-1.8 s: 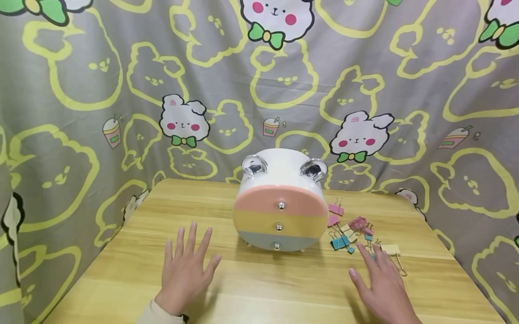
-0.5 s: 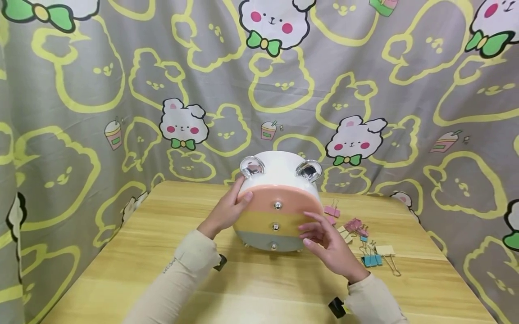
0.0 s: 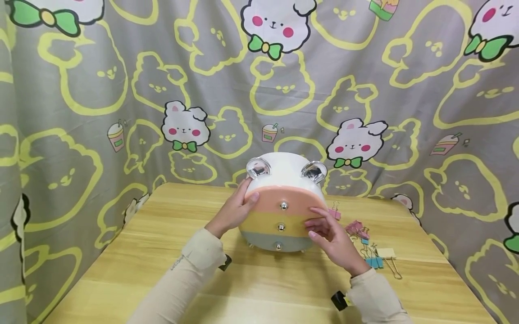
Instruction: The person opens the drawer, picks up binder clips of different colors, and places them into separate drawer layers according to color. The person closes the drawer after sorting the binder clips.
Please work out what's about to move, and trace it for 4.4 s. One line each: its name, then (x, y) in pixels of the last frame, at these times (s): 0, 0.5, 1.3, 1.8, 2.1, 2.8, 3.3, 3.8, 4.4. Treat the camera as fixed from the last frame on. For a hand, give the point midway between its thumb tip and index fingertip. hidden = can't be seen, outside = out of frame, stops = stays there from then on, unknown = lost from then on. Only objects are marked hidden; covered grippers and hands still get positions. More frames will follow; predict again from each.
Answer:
pink drawer with silver knob: (283, 202) (283, 202) (283, 202) (285, 199) (285, 200) (285, 203) (286, 206) (285, 208) (286, 212)
left hand: (256, 184) (252, 172) (268, 165) (264, 163) (260, 163) stops
right hand: (310, 222) (303, 215) (287, 209) (281, 209) (282, 210) (282, 215) (282, 222) (282, 227) (283, 236)

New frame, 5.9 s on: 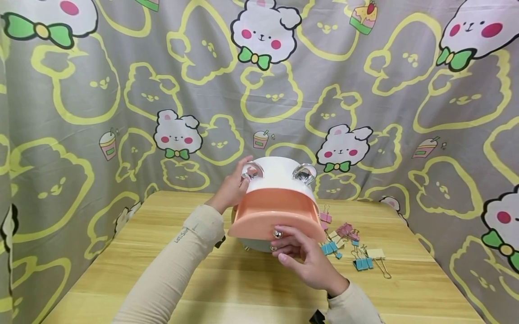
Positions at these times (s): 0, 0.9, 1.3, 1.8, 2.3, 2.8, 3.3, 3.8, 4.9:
right hand: (277, 243) (291, 266) (306, 253) (326, 236) (338, 226) (343, 227) (344, 231) (345, 235) (349, 234)

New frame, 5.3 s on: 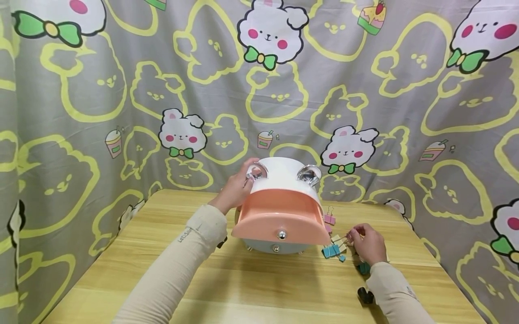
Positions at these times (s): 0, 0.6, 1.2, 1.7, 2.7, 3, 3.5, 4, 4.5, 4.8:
pink binder clip: (352, 235) (355, 232) (356, 229) (353, 224) (343, 215) (341, 213) (335, 210) (327, 210) (317, 212) (311, 211)
right hand: (357, 232) (361, 229) (365, 224) (361, 219) (352, 209) (350, 207) (344, 205) (335, 206) (321, 209) (315, 211)

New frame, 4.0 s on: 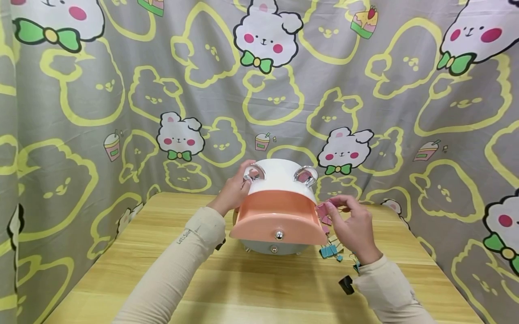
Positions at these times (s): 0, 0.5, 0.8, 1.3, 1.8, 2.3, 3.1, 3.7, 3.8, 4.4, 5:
pink binder clip: (323, 210) (313, 211) (308, 211) (303, 210) (302, 210) (302, 211) (307, 219) stops
right hand: (330, 205) (317, 208) (311, 210) (307, 209) (306, 210) (306, 211) (314, 209) (322, 210) (323, 210) (326, 221) (325, 240)

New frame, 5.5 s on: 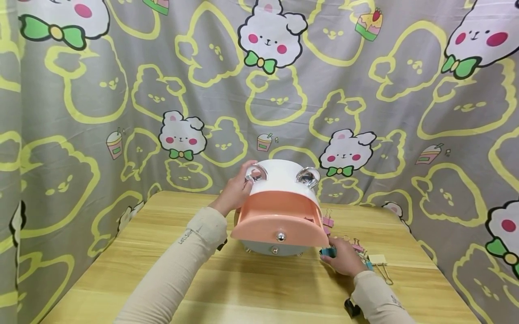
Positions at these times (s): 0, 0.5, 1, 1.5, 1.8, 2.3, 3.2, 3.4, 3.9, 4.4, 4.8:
large blue binder clip: (328, 253) (329, 254) (329, 254) (329, 254) (329, 253) (329, 251) (332, 244) (332, 242) (333, 237) (333, 232) (336, 228)
right hand: (323, 250) (324, 254) (325, 255) (326, 254) (327, 253) (326, 250) (324, 243) (324, 242) (327, 238) (329, 234) (330, 230)

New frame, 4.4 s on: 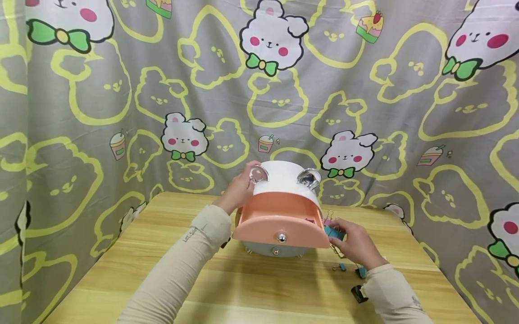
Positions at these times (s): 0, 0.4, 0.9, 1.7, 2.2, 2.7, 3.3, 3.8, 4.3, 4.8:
large blue binder clip: (334, 233) (336, 229) (340, 223) (336, 215) (331, 214) (326, 215) (324, 214) (322, 213) stops
right hand: (330, 235) (331, 231) (336, 225) (331, 216) (327, 217) (322, 217) (320, 216) (317, 215) stops

